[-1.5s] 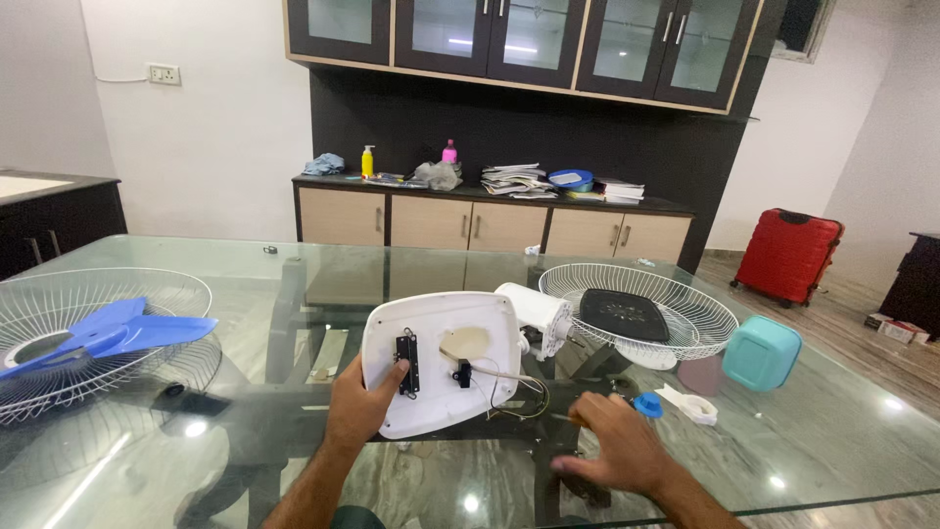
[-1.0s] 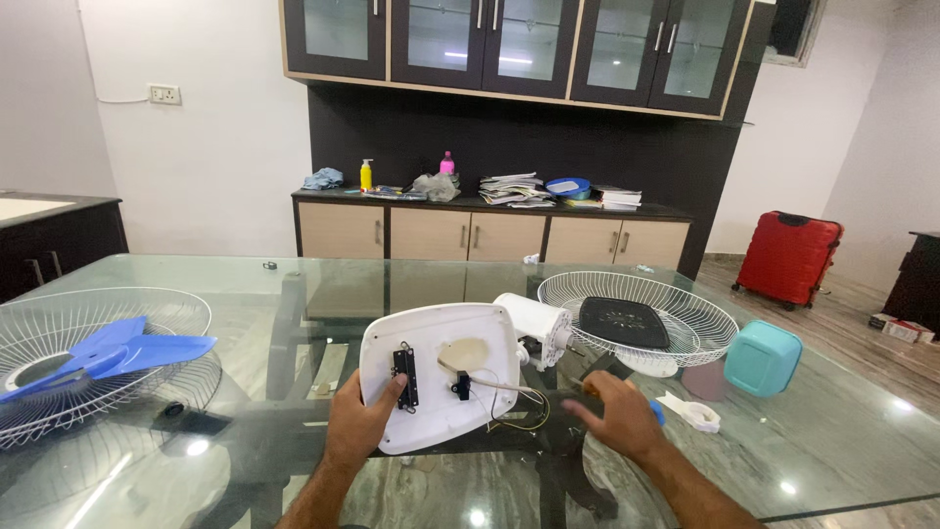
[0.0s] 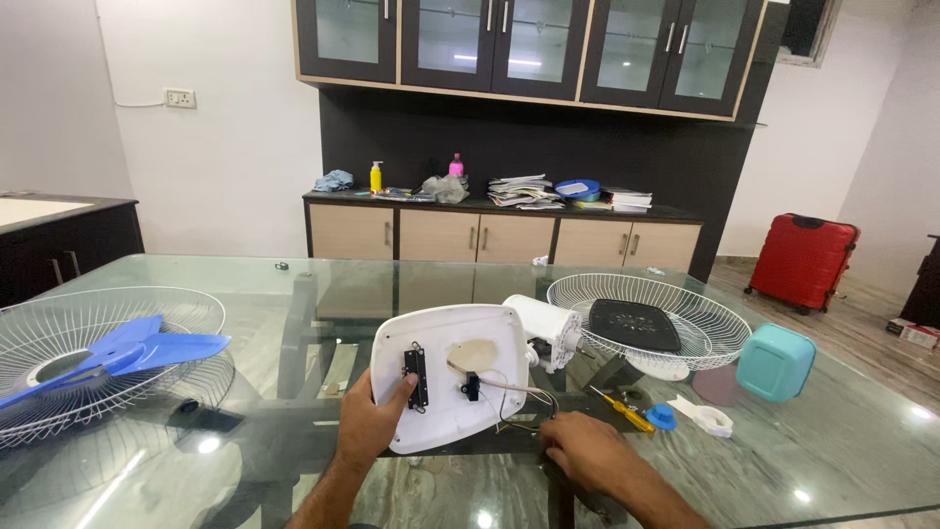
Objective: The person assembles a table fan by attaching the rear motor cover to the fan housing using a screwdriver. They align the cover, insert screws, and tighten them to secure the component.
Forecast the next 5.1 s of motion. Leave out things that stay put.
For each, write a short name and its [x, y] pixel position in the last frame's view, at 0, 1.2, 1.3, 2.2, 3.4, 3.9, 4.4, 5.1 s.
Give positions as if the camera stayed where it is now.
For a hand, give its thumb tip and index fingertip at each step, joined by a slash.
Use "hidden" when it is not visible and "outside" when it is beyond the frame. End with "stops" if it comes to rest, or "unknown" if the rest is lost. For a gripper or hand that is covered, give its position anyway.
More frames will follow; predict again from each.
white fan base with motor housing: [449, 376] [460, 378] [460, 379] [461, 376] [463, 361] stops
right hand: [550, 457]/[552, 449] [433, 354]/[433, 351] [432, 352]/[432, 348] [431, 351]/[434, 349] [421, 360]/[431, 340] [414, 338]/[430, 336] [430, 364]/[434, 343] [414, 339]/[437, 347]

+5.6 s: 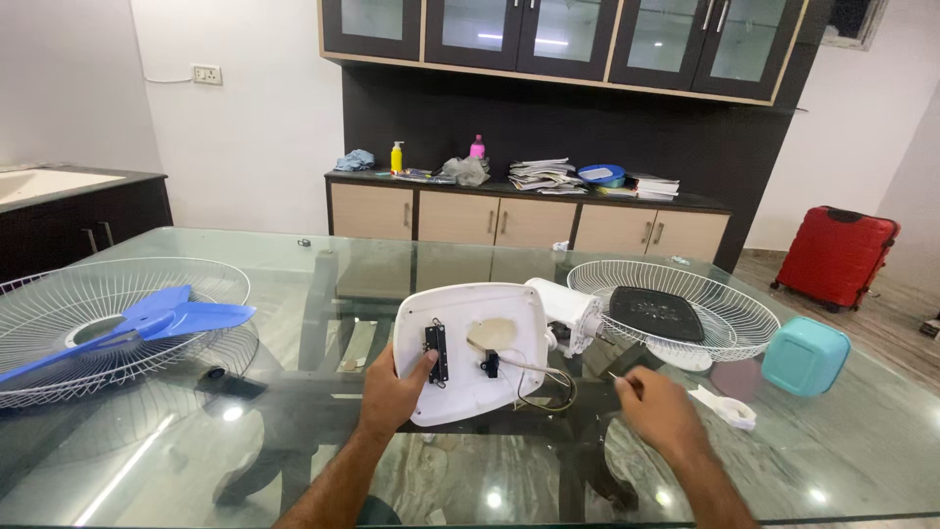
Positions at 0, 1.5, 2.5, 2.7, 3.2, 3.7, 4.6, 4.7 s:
yellow screwdriver: [624, 381] [604, 439] [624, 403] [631, 412] stops
right hand: [620, 382]/[627, 390] [583, 425]/[599, 432] [626, 407]/[633, 396] [608, 416]/[615, 410] [586, 412]/[584, 413] [483, 377]/[482, 370] [453, 403]/[456, 399] [453, 403]/[457, 399]

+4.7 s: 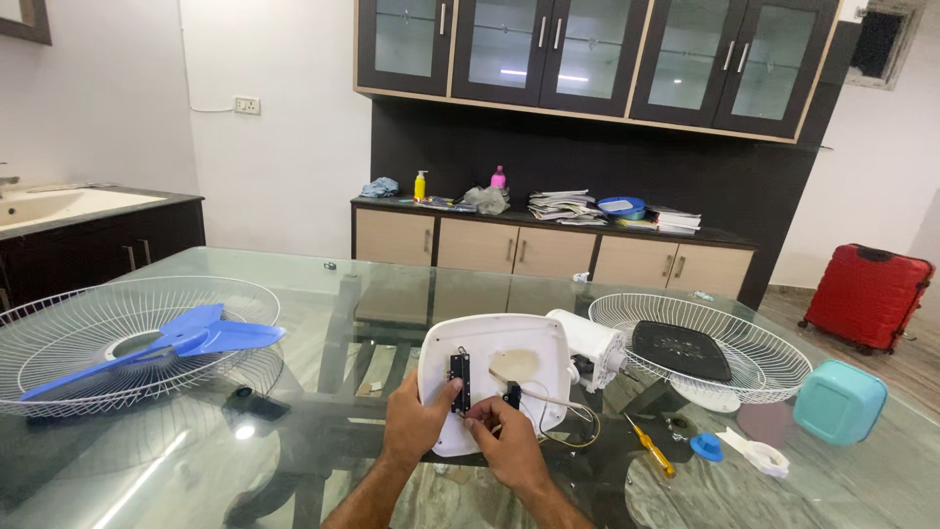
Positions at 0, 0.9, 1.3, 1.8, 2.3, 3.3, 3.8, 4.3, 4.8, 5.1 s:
right hand: [468, 423]/[471, 420] [488, 417]/[491, 414] [607, 447]/[611, 441] [566, 451]/[570, 443] [477, 410]/[478, 406] [464, 412]/[465, 412] [469, 411]/[472, 410] [470, 411]/[474, 412] [475, 405]/[478, 414] [472, 404]/[476, 417]

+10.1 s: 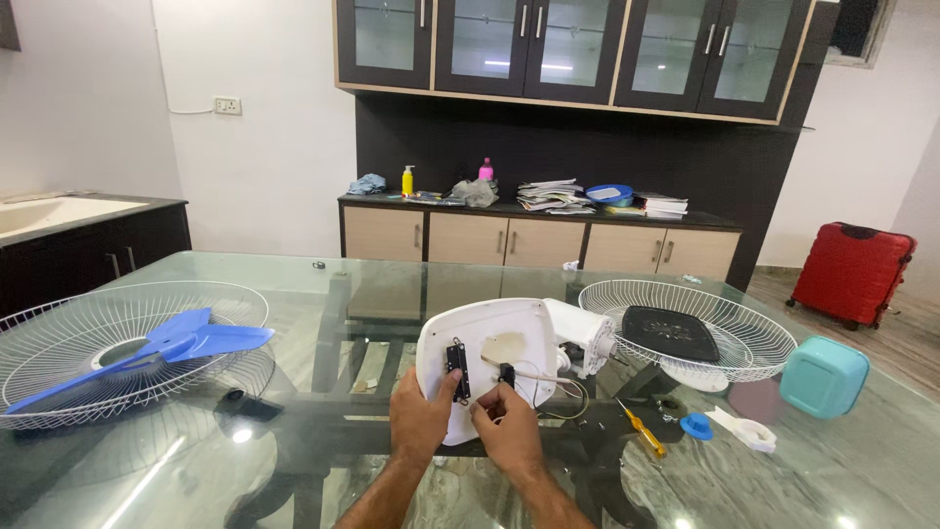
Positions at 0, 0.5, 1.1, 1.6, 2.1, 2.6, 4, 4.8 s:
yellow screwdriver: [642, 429] [642, 429] [642, 429] [642, 429] [642, 429] [642, 429] [637, 424] [493, 395]
right hand: [474, 407]/[480, 408] [471, 410]/[475, 410] [469, 409]/[475, 411] [467, 408]/[476, 413] [463, 405]/[473, 414] [464, 407]/[472, 407] [644, 428]/[664, 431] [505, 404]/[503, 390]

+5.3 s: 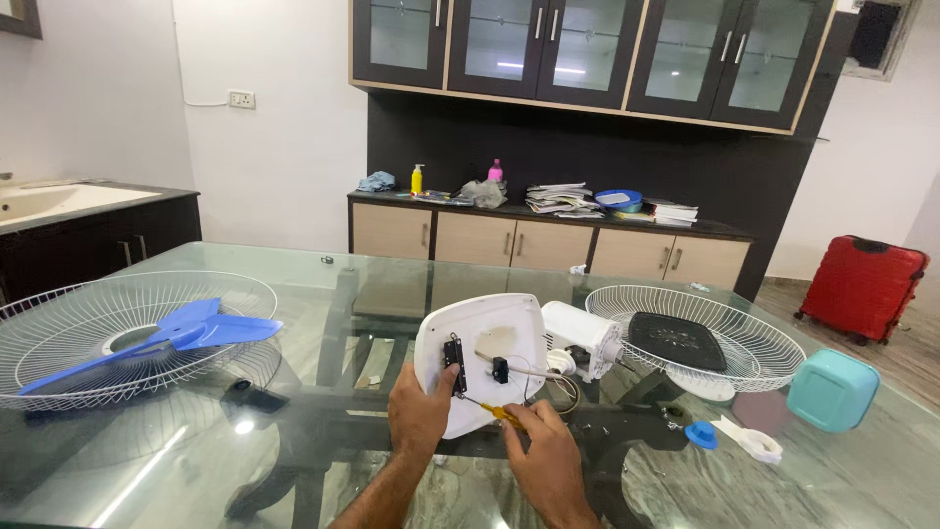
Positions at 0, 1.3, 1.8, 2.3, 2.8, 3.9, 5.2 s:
right hand: [504, 426]/[508, 403] [495, 431]/[505, 408] [496, 423]/[509, 432] [497, 406]/[512, 424] [498, 410]/[507, 413] [494, 417]/[492, 395] [488, 403]/[484, 407]

